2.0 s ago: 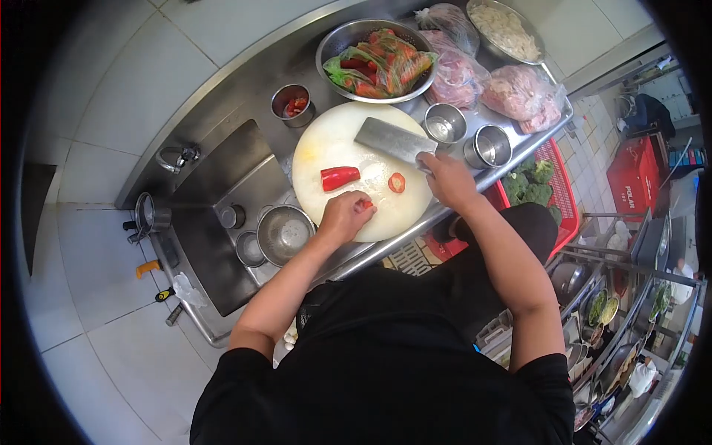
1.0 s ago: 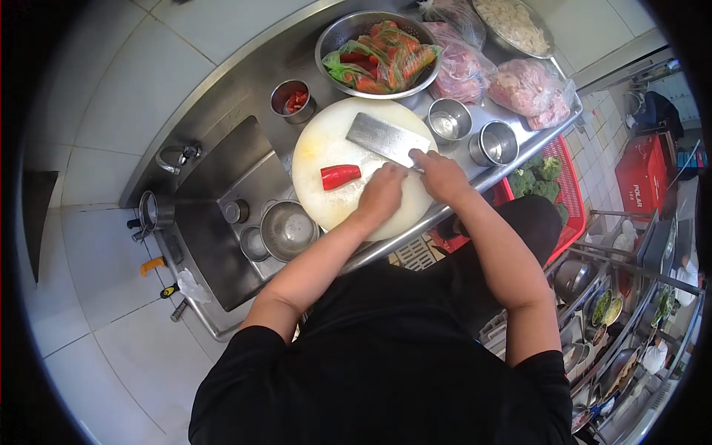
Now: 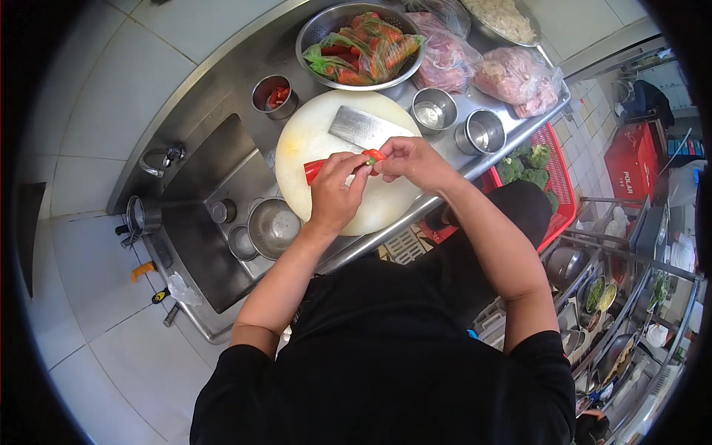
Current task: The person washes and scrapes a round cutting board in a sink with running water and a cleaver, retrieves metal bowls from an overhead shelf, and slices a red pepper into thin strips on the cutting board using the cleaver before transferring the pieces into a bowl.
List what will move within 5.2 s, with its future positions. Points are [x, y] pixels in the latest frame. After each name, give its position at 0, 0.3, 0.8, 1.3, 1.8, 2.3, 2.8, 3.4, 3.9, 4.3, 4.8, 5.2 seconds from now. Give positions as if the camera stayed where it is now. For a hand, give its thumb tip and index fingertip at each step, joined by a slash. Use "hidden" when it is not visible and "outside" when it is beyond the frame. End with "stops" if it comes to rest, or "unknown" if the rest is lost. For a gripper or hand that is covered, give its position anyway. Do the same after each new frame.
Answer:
steel cleaver: [373, 132] [373, 132] [373, 132] [373, 132] [373, 132] [373, 132] [373, 132] [373, 132] [389, 126] [382, 135] [408, 163] [391, 197]
red pepper body: [318, 170] [318, 170] [318, 170] [318, 170] [318, 170] [318, 170] [318, 170] [318, 170] [318, 170] [318, 170] [342, 172] [357, 188]
red pepper top with green stem: [374, 159] [377, 160] [363, 159] [368, 155] [364, 151] [359, 153] [359, 194] hidden hidden hidden hidden hidden
left hand: [369, 171]/[367, 158] [372, 166]/[370, 156] [356, 164]/[355, 152] [362, 165]/[362, 152] [357, 166]/[358, 153] [354, 168]/[355, 159] [349, 209]/[355, 202] [251, 314]/[249, 311] [284, 359]/[276, 359] [300, 210]/[288, 190] [345, 185]/[350, 161] [357, 191]/[358, 176]
right hand: [378, 166]/[379, 164] [383, 163]/[383, 162] [378, 163]/[376, 164] [373, 163]/[372, 161] [372, 158]/[375, 161] [380, 162]/[381, 167] [363, 177]/[364, 184] [291, 67]/[305, 77] [426, 156]/[432, 150] [409, 168]/[415, 149] [422, 206]/[418, 197] [422, 240]/[422, 223]

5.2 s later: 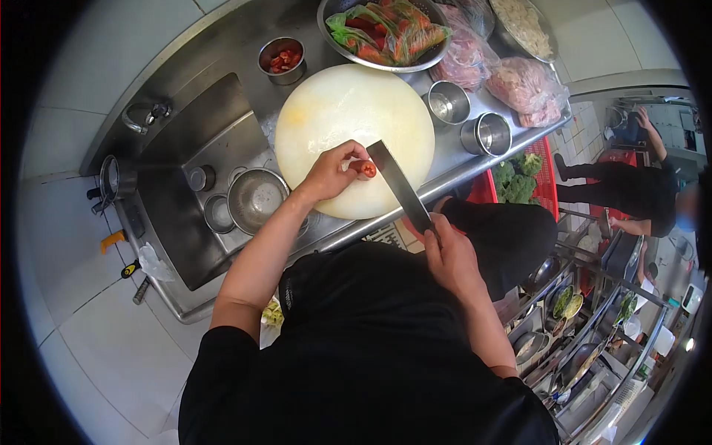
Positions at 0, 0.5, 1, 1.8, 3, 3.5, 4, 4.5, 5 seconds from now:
steel cleaver: [398, 184] [400, 189] [391, 190] [389, 188] [384, 179] [386, 180] [388, 176] [386, 176] [396, 179]
red pepper body: [364, 169] [360, 157] [361, 156] [360, 149] [350, 140] [354, 139] [354, 149] [355, 158] [363, 158]
left hand: [363, 173]/[367, 158] [364, 167]/[366, 147] [360, 166]/[364, 146] [371, 158]/[362, 138] [356, 137]/[350, 125] [361, 141]/[350, 125] [361, 147]/[342, 126] [351, 152]/[350, 132] [357, 149]/[349, 143]
right hand: [432, 233]/[433, 216] [431, 241]/[432, 224] [426, 241]/[427, 227] [419, 236]/[421, 226] [414, 226]/[415, 215] [414, 228]/[417, 219] [414, 221]/[416, 213] [411, 214]/[416, 212] [411, 208]/[416, 215]

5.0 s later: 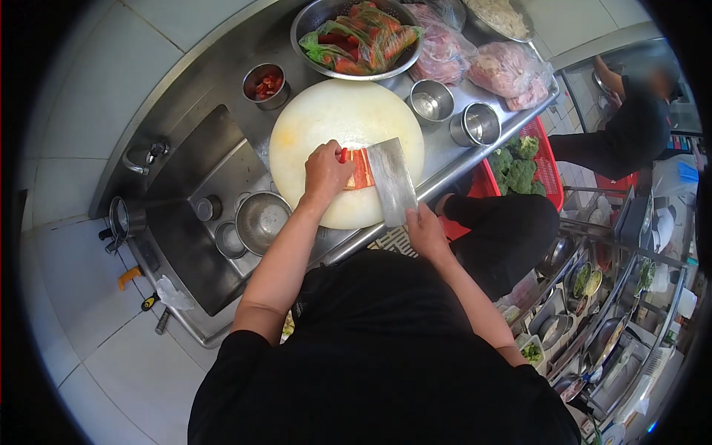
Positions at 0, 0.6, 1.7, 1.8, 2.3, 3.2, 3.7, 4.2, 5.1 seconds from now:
steel cleaver: [393, 184] [389, 188] [382, 197] [379, 194] [372, 198] [365, 200] [371, 210] [348, 217] [377, 130]
red pepper body: [356, 169] [354, 171] [350, 187] [349, 187] [352, 187] [372, 175] [378, 179] [361, 181] [360, 177]
pale pepper core and ribs: hidden hidden [362, 183] [362, 183] [355, 190] [350, 193] [353, 202] [329, 208] [263, 277]
left hand: [349, 161]/[340, 156] [348, 156]/[341, 158] [339, 176]/[335, 172] [340, 175]/[336, 173] [334, 196]/[331, 195] [334, 192]/[331, 189] [383, 168]/[381, 161] [378, 156]/[381, 139] [267, 263]/[272, 270]
right hand: [410, 210]/[416, 216] [401, 210]/[406, 214] [393, 218]/[399, 221] [390, 215]/[396, 219] [385, 220]/[392, 225] [377, 218]/[382, 223] [381, 225]/[389, 234] [360, 226]/[371, 245] [407, 161]/[415, 163]

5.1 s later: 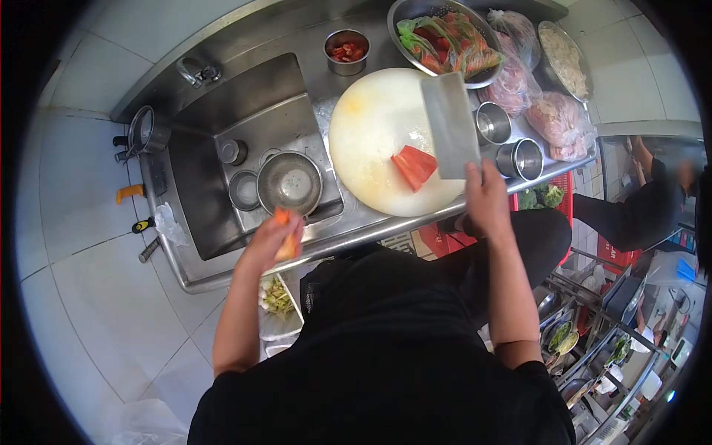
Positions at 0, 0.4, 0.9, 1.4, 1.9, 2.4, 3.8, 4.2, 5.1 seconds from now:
steel cleaver: [451, 129] [464, 154] [462, 176] [454, 171] [441, 168] [437, 159] [430, 170] [432, 170] [425, 184]
red pepper body: [414, 167] [414, 167] [439, 190] [416, 174] [414, 177] [413, 179] [409, 185] [409, 186] [401, 188]
pale pepper core and ribs: [286, 233] [251, 310] hidden hidden hidden hidden hidden hidden hidden
left hand: [296, 219]/[297, 228] [264, 267]/[253, 244] [432, 175]/[427, 170] [403, 191]/[416, 168] [407, 206]/[409, 174] [402, 209]/[412, 177] [397, 211]/[410, 188] [396, 211]/[407, 184] [386, 208]/[398, 188]
right hand: [470, 166]/[473, 172] [481, 185]/[484, 185] [472, 211]/[474, 209] [461, 215]/[465, 208] [455, 216]/[461, 210] [451, 208]/[455, 203] [439, 220]/[446, 214] [437, 219]/[445, 211] [434, 225]/[440, 217]

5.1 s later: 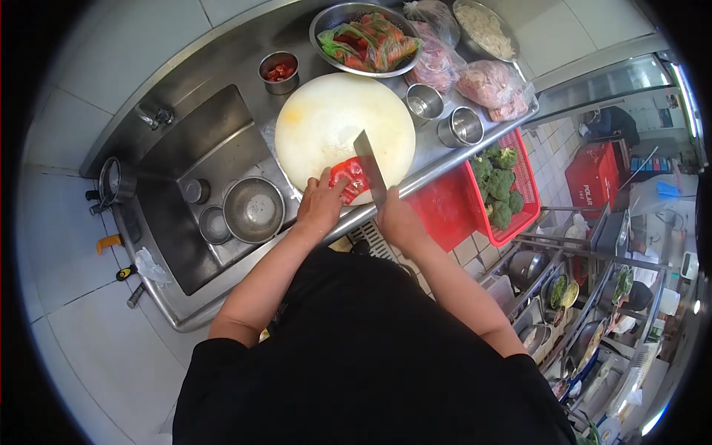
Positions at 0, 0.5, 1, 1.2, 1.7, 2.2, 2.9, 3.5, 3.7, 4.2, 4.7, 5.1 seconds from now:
steel cleaver: [370, 169] [366, 150] [369, 167] [363, 152] [369, 172] [364, 164] [361, 161] [364, 169] [358, 155] [361, 166] [358, 163] [355, 154]
left hand: [340, 201]/[348, 181] [340, 199]/[348, 179] [341, 197]/[349, 179] [342, 197]/[350, 179] [342, 196]/[350, 177] [336, 194]/[349, 178] [339, 191]/[349, 177] stops
right hand: [388, 204]/[393, 197] [386, 189]/[392, 183] [387, 206]/[391, 198] [385, 195]/[389, 187] [389, 210]/[393, 201] [384, 204]/[389, 194] [382, 203]/[387, 193] [385, 209]/[388, 199] [381, 194]/[384, 184] [381, 204]/[386, 195] [378, 202]/[383, 193] [377, 196]/[382, 187]

